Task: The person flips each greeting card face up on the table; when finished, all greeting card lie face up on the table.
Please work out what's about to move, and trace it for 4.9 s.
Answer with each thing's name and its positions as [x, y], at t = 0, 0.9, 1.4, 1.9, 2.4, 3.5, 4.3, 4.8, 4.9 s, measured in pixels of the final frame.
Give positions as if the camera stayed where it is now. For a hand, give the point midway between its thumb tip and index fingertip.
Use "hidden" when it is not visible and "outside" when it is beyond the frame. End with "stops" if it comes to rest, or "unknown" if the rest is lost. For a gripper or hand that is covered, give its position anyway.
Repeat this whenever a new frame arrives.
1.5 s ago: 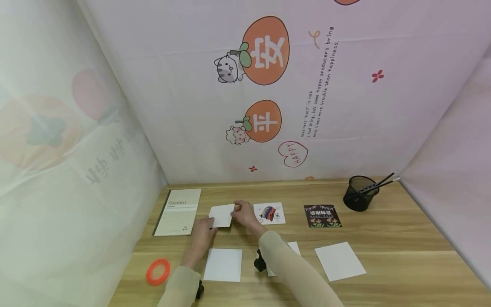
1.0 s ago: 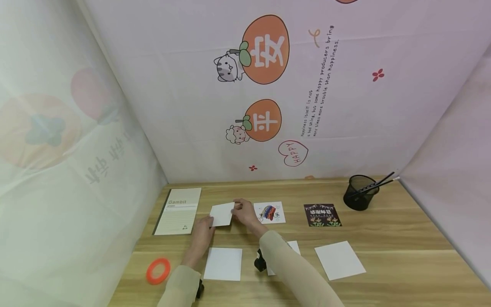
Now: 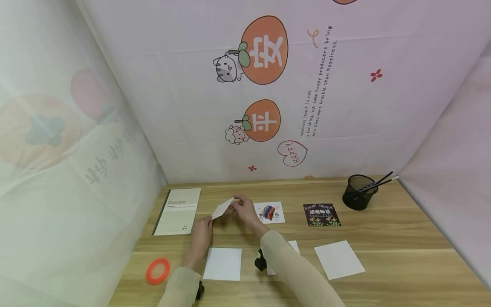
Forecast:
white card with red Happy Birthday script: [222, 209] [219, 205] [217, 205] [219, 210] [221, 214] [225, 219] stops
left hand: [216, 220] [222, 219] [223, 220] [214, 215] [211, 220] [221, 230] stops
right hand: [237, 199] [237, 208] [237, 207] [240, 209] [243, 208] [244, 209] [245, 211] stops

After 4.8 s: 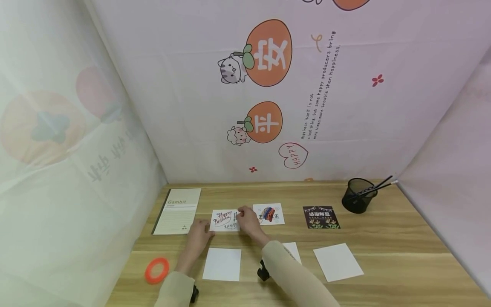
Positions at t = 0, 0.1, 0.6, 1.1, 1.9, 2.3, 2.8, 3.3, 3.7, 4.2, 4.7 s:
left hand: [217, 229] [217, 229] [217, 237] [219, 249] [215, 270] stops
right hand: [243, 213] [243, 214] [242, 219] [242, 224] [243, 242] [244, 247] [244, 254] stops

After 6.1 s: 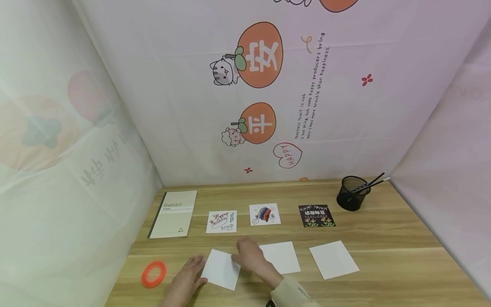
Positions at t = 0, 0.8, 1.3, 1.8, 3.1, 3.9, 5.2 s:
white card with red Chinese calligraphy: [221, 269] [221, 266] [220, 265] [219, 262] [216, 259] stops
right hand: [240, 255] [244, 239] [247, 241] [238, 241] [229, 242] [224, 253] [235, 251]

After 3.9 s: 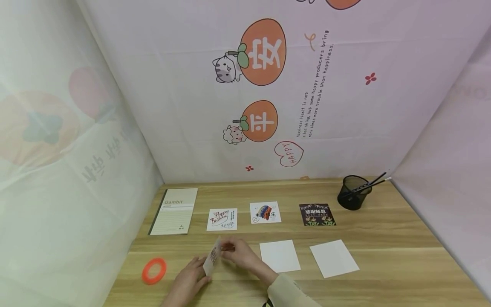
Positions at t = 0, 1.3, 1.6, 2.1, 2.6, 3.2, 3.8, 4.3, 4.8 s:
white card with red Chinese calligraphy: [213, 257] [215, 258] [217, 261] stops
left hand: [215, 276] [206, 264] [207, 264] [207, 266] [210, 271] [211, 272] [213, 272] [233, 268] [260, 268]
right hand: [225, 251] [236, 249] [235, 248] [233, 248] [234, 247] [234, 248] [242, 244] [259, 241] [275, 238]

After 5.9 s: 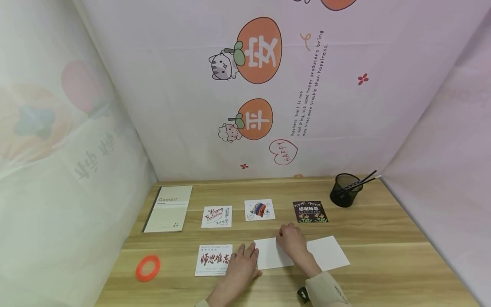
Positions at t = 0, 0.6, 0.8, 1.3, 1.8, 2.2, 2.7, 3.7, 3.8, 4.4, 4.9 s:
white card with bold red Chinese birthday characters: [273, 253] [272, 254] [272, 253] [269, 252] [270, 251] [269, 250] [268, 248] [261, 244] stops
right hand: [285, 238] [285, 238] [287, 238] [285, 238] [285, 234] [284, 234] [281, 229] [267, 234] [265, 235] [265, 235] [273, 236]

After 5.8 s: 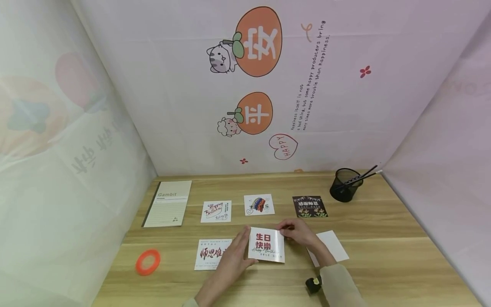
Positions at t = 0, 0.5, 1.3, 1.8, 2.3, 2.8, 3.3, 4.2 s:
left hand: [258, 244] [259, 248] [257, 249] [257, 253] [259, 259] [261, 258] [275, 257] [314, 261]
right hand: [284, 230] [283, 231] [283, 231] [280, 235] [281, 234] [305, 224] [329, 225] [331, 229]

